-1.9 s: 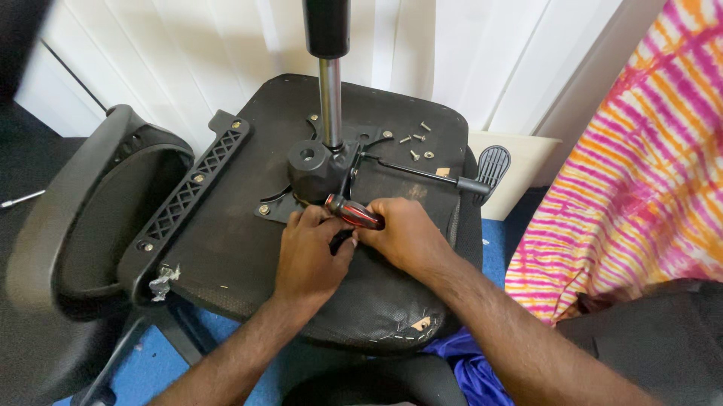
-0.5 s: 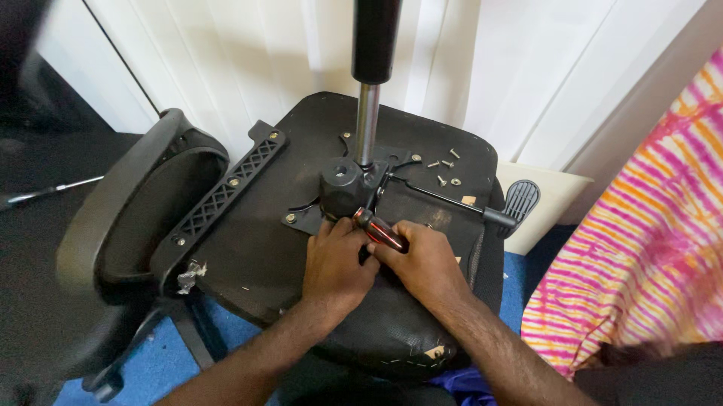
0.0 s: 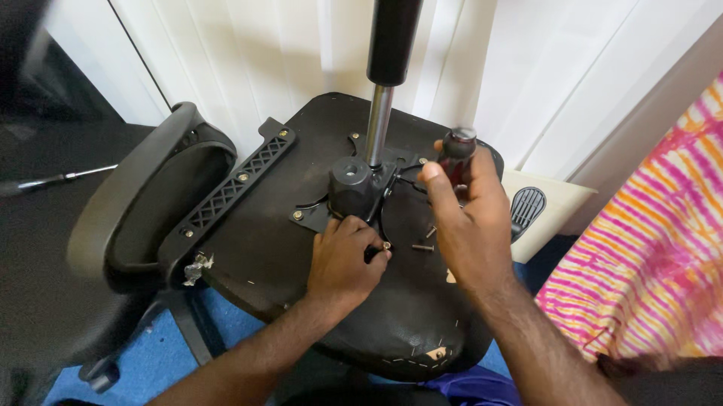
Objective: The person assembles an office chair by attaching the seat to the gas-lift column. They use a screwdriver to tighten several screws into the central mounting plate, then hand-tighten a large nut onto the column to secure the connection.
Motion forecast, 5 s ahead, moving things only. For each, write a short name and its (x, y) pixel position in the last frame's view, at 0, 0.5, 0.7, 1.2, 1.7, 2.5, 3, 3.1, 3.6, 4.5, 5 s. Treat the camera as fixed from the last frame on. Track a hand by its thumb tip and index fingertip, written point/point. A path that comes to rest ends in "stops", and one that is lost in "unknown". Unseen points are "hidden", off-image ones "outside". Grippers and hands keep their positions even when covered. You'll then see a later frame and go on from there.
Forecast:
red and black screwdriver: (454, 171) (421, 181) (430, 174) (424, 178) (410, 194) (452, 186) (463, 174) (458, 174) (428, 187) (413, 182) (410, 182)
right hand: (425, 172)/(435, 154) (409, 186)/(440, 125) (416, 173)/(445, 116) (419, 175)/(440, 118) (418, 192)/(432, 141) (454, 187)/(477, 136) (464, 174)/(490, 123) (461, 174)/(487, 123) (429, 184)/(446, 136) (415, 182)/(424, 128) (414, 183)/(419, 128)

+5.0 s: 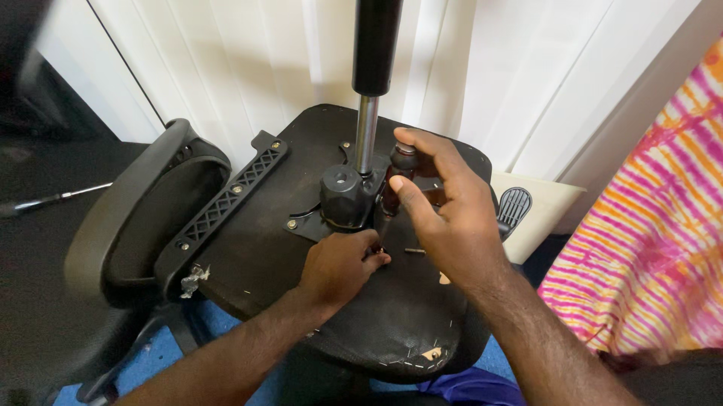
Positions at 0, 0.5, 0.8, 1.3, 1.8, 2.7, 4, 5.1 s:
red and black screwdriver: (394, 185) (397, 182) (403, 181) (393, 181) (398, 183) (409, 187) (453, 193) (421, 187)
left hand: (388, 257)/(374, 254) (388, 260)/(379, 255) (387, 260)/(381, 256) (388, 254)/(384, 252) (386, 254)/(384, 249) (384, 253)/(381, 243) (374, 245)/(371, 240) (379, 256)/(377, 244)
right hand: (398, 185)/(400, 133) (389, 182)/(407, 134) (395, 180)/(415, 134) (395, 184)/(400, 131) (398, 187)/(410, 139) (411, 187)/(420, 141) (460, 191)/(490, 148) (421, 189)/(440, 141)

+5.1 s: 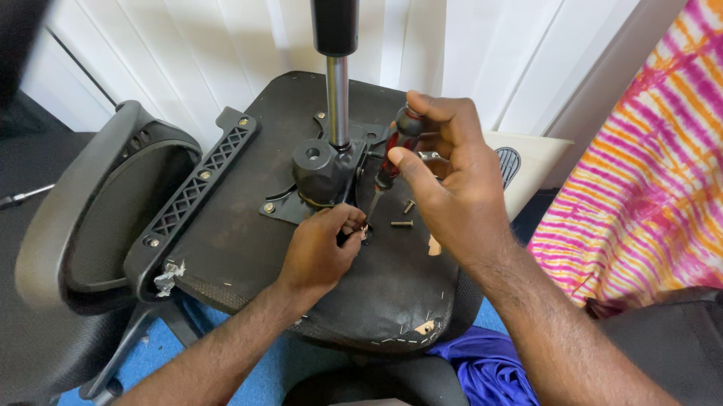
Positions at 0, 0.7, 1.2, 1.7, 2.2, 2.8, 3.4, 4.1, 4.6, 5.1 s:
red and black screwdriver: (394, 156) (365, 154) (369, 157) (365, 166) (397, 155) (393, 153) (402, 158) (394, 175) (338, 173) (326, 171)
small silver screw: (364, 227) (366, 227) (362, 230) (361, 228) (360, 226) (358, 221) (349, 219) (350, 221) hidden hidden
left hand: (361, 232)/(359, 220) (362, 232)/(363, 222) (361, 235)/(363, 223) (363, 233)/(363, 223) (363, 230)/(362, 216) (359, 225)/(361, 217) (351, 220)/(351, 211) (349, 222)/(349, 214) (345, 219)/(340, 213) (343, 219)/(338, 214)
right hand: (395, 158)/(410, 103) (358, 156)/(360, 97) (357, 158)/(373, 106) (358, 162)/(375, 117) (394, 149)/(419, 107) (390, 148)/(412, 103) (400, 152)/(423, 107) (391, 173)/(411, 133) (338, 185)/(325, 139) (323, 181)/(307, 133)

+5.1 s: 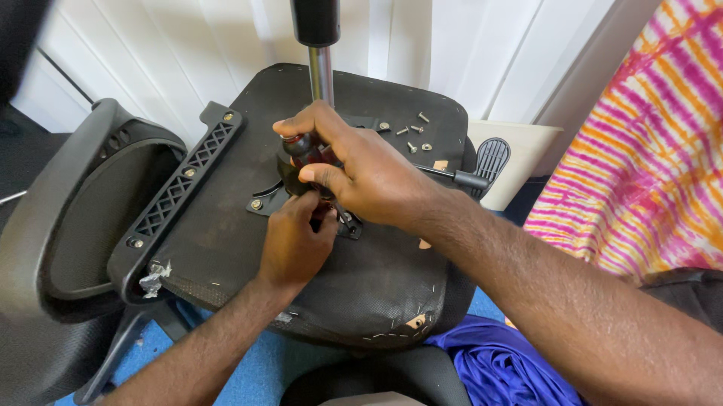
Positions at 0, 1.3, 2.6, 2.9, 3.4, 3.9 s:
red and black screwdriver: (310, 161) (406, 163) (381, 146) (375, 143) (356, 145) (346, 146)
left hand: (332, 210)/(327, 206) (347, 218)/(350, 208) (353, 224)/(352, 206) (354, 225)/(343, 183) (353, 224)/(343, 188) (352, 222)/(344, 189)
right hand: (308, 172)/(288, 122) (409, 156)/(424, 106) (383, 140)/(397, 84) (375, 139)/(386, 84) (364, 137)/(359, 79) (351, 136)/(336, 84)

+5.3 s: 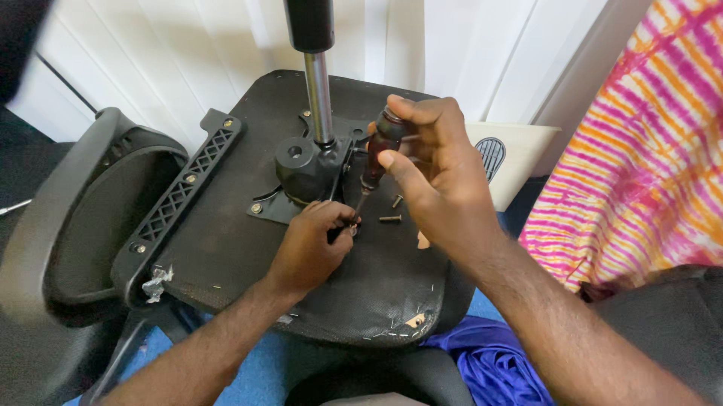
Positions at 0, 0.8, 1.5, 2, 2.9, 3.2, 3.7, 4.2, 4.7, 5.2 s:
red and black screwdriver: (376, 158) (374, 160) (411, 152) (466, 184) (463, 200) (461, 202) (462, 198) (488, 194) (491, 194) (486, 162)
small silver screw: (354, 224) (356, 218) (354, 217) (354, 219) (354, 222) (355, 220) (358, 209) (358, 198) (358, 185) (358, 170)
left hand: (352, 229)/(352, 220) (359, 226)/(352, 218) (359, 227)/(355, 217) (362, 226)/(351, 218) (370, 228)/(347, 224) (372, 230)/(347, 220) (364, 213)/(356, 209) (382, 199)/(381, 186) (396, 218)/(395, 214) (359, 177)/(360, 168)
right hand: (382, 158)/(394, 108) (387, 155)/(387, 112) (424, 133)/(454, 91) (512, 174)/(532, 165) (509, 194)/(523, 190) (508, 195)/(521, 190) (512, 192)/(525, 190) (530, 190)/(563, 178) (523, 190)/(560, 169) (550, 154)/(577, 131)

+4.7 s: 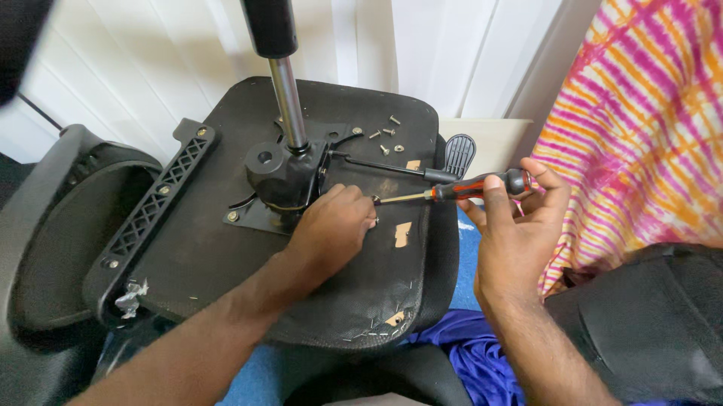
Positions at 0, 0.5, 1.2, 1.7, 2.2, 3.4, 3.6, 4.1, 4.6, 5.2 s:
red and black screwdriver: (461, 189) (452, 159) (453, 135) (431, 137) (432, 133) (371, 144) (347, 148) (322, 153) stops
small silver screw: (329, 188) (327, 173) (321, 177) (317, 187) (314, 184) (322, 211) (325, 220) stops
left hand: (372, 219)/(370, 215) (329, 181)/(329, 171) (314, 182)/(316, 179) (306, 188)/(307, 183) (305, 189)/(312, 187) (320, 214)/(320, 211) (321, 216)/(321, 213) (320, 221)/(320, 217) stops
right hand: (490, 184)/(524, 162) (511, 148)/(535, 125) (513, 121)/(560, 78) (472, 127)/(522, 76) (476, 122)/(529, 66) (386, 134)/(400, 78) (354, 138)/(354, 81) (321, 138)/(313, 85) stops

